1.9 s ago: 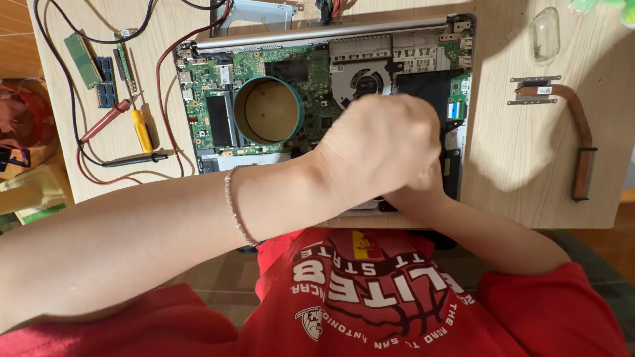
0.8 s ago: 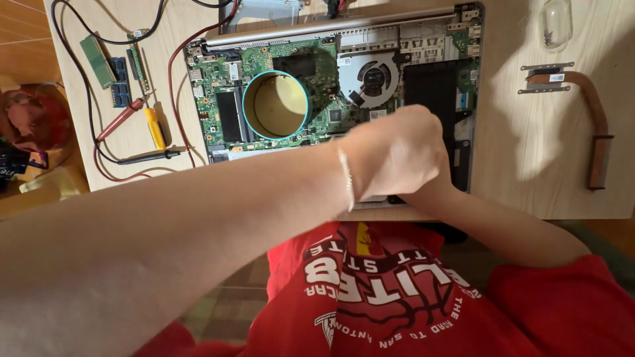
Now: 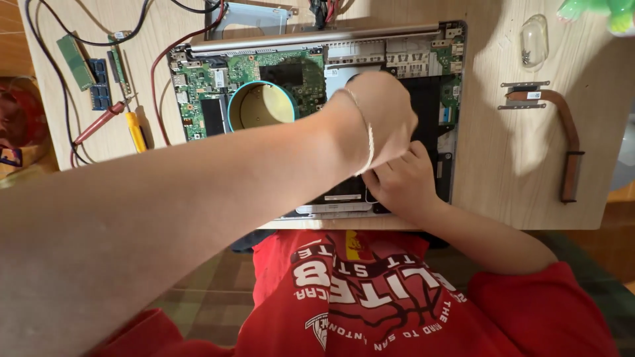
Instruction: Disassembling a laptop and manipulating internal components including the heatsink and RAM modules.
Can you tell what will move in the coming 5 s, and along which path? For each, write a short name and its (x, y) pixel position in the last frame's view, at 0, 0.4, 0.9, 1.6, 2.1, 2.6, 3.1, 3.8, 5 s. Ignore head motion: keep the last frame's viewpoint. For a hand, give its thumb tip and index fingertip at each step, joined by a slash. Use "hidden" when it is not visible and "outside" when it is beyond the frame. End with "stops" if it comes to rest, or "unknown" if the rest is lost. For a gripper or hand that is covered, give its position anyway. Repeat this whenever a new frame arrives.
teal round tin: (262, 109) (262, 109) (262, 109) (262, 109) (262, 109) (262, 109) (262, 109) (108, 32) (132, 31)
yellow and red screwdriver: hidden hidden hidden (270, 124) (204, 157) (220, 149) (276, 156) (120, 63) (221, 150)
open laptop: (319, 124) (319, 124) (319, 124) (319, 124) (333, 124) (334, 124) (332, 133) (332, 133) (346, 122)
left hand: (382, 163)/(389, 149) (401, 149)/(399, 141) (375, 147)/(371, 144) (250, 134)/(253, 116) (213, 151)/(209, 141) (228, 148)/(226, 140) (271, 162)/(275, 140) (127, 65)/(121, 60) (226, 149)/(218, 132)
right hand: (368, 168)/(371, 162) (359, 167)/(368, 138) (368, 166)/(369, 149) (381, 140)/(384, 121) (388, 135)/(392, 120) (389, 135)/(392, 120) (442, 144)/(448, 132) (476, 152)/(480, 139) (490, 129)/(495, 132)

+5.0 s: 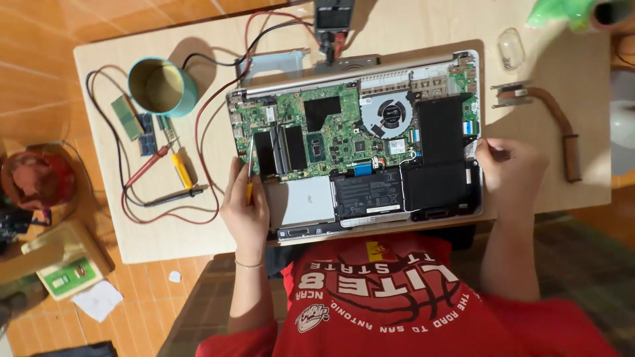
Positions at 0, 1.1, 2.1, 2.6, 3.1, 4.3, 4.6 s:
yellow and red screwdriver: (250, 178) (294, 219) (304, 107) (306, 110) (307, 114) (316, 130) (340, 156)
copper heatsink pipe: (559, 112) (538, 165) (350, 81) (351, 82) (350, 83) (348, 89) (344, 92)
left hand: (254, 177)/(247, 163) (311, 211)/(314, 201) (318, 117)/(319, 100) (318, 121)/(320, 108) (316, 122)/(315, 106) (316, 129)/(315, 114) (328, 175)/(329, 154)
right hand: (483, 141)/(488, 143) (570, 195)/(576, 186) (445, 65)/(442, 56) (425, 78)/(421, 69) (422, 82)/(414, 70) (408, 81)/(417, 78) (409, 82)/(418, 81)

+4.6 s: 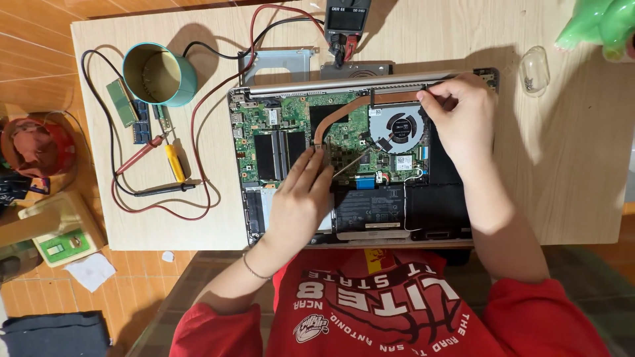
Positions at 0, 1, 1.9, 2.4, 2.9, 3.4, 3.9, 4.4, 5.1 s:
teal round tin: (159, 74) (159, 74) (159, 74) (159, 74) (160, 70) (165, 101) (258, 146) stops
yellow and red screwdriver: (339, 171) (341, 187) (341, 185) (342, 182) (268, 163) (181, 141) (234, 183) (156, 187) (205, 199)
left hand: (324, 190)/(328, 168) (327, 196)/(323, 183) (325, 195)/(323, 187) (324, 191)/(319, 185) (173, 103)/(162, 87) (173, 146)/(171, 146) (222, 193)/(227, 156) (170, 213)/(169, 202) (219, 185)/(211, 187)
right hand: (422, 94)/(431, 94) (395, 117)/(386, 105) (357, 141)/(390, 104) (340, 149)/(389, 111) stops

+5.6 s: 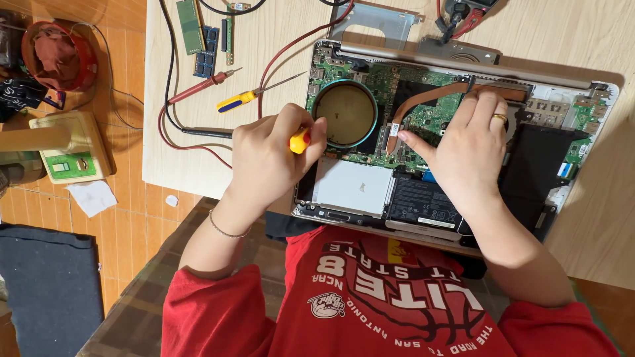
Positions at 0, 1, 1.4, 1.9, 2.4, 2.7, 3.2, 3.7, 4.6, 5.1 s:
teal round tin: (344, 114) (344, 114) (344, 114) (353, 91) stops
yellow and red screwdriver: (303, 140) (351, 165) (350, 167) (341, 130) (319, 148) (318, 167) (324, 161) (323, 155) (357, 141) (364, 137)
left hand: (324, 121)/(303, 129) (364, 160)/(351, 156) (337, 165)/(339, 163) (323, 125)/(328, 126) (300, 143)/(306, 142) (318, 158)/(317, 163) (329, 149)/(323, 155) (344, 144)/(330, 151) (388, 136)/(354, 142) (398, 132)/(359, 139)
right hand: (405, 138)/(476, 109) (404, 139)/(479, 103) (408, 143)/(475, 105) (400, 141)/(476, 110) (389, 142)/(472, 113) (392, 144)/(475, 109) (392, 145)/(476, 107) (392, 144)/(478, 104) (388, 142)/(479, 98) (388, 139)/(478, 97)

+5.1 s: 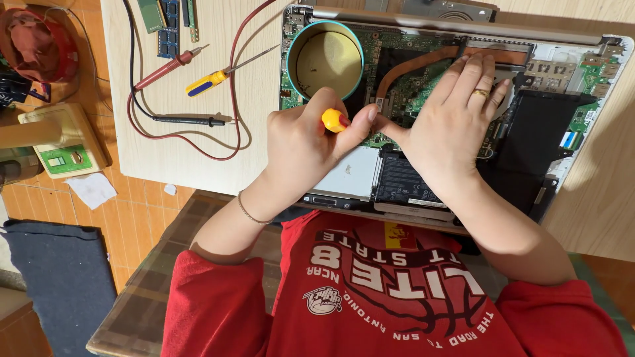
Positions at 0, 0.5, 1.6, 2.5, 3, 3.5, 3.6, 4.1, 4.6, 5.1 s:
yellow and red screwdriver: (337, 121) (345, 120) (386, 150) hidden hidden hidden hidden hidden hidden hidden
left hand: (374, 113)/(332, 123) (383, 112)/(339, 121) (420, 151)/(370, 142) (358, 148)/(358, 145) (365, 169)/(363, 160) (373, 170)/(344, 154) (345, 157)/(348, 142) (360, 162)/(363, 159) (355, 162)/(366, 162) (365, 176)/(369, 177)
right hand: (374, 119)/(471, 65) (376, 118)/(470, 65) (383, 122)/(469, 59) (394, 108)/(469, 62) (427, 116)/(469, 74) (375, 125)/(468, 67) (374, 125)/(469, 67) (434, 115)/(467, 76) (422, 114)/(468, 75) (390, 110)/(466, 72)

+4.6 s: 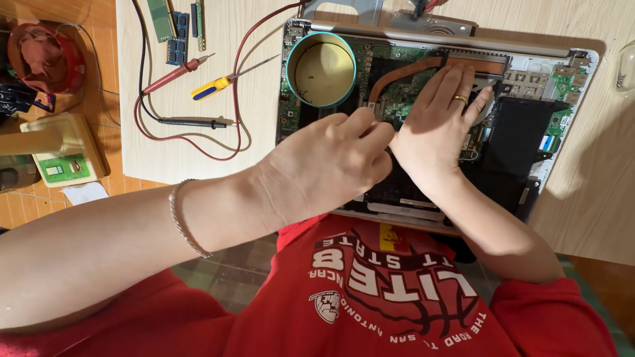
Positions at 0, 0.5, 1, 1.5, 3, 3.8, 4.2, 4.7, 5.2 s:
teal round tin: (321, 69) (321, 69) (321, 69) (321, 69) (321, 69) (352, 142) (358, 134) (368, 132) (366, 135)
yellow and red screwdriver: hidden hidden hidden hidden (318, 112) (317, 183) (307, 149) (304, 184) (306, 182)
left hand: (349, 153)/(358, 153) (358, 166)/(361, 167) (356, 151)/(361, 142) (364, 145)/(365, 147) (304, 122)/(311, 101) (297, 168)/(317, 161) (288, 165)/(284, 139) (318, 197)/(295, 176) (321, 185)/(302, 173)
right hand: (411, 119)/(451, 82) (382, 115)/(450, 80) (371, 123)/(450, 73) (428, 105)/(449, 75) (373, 124)/(450, 77) (351, 183)/(365, 99) (352, 163)/(381, 119) (359, 150)/(398, 124) (358, 153)/(387, 133)

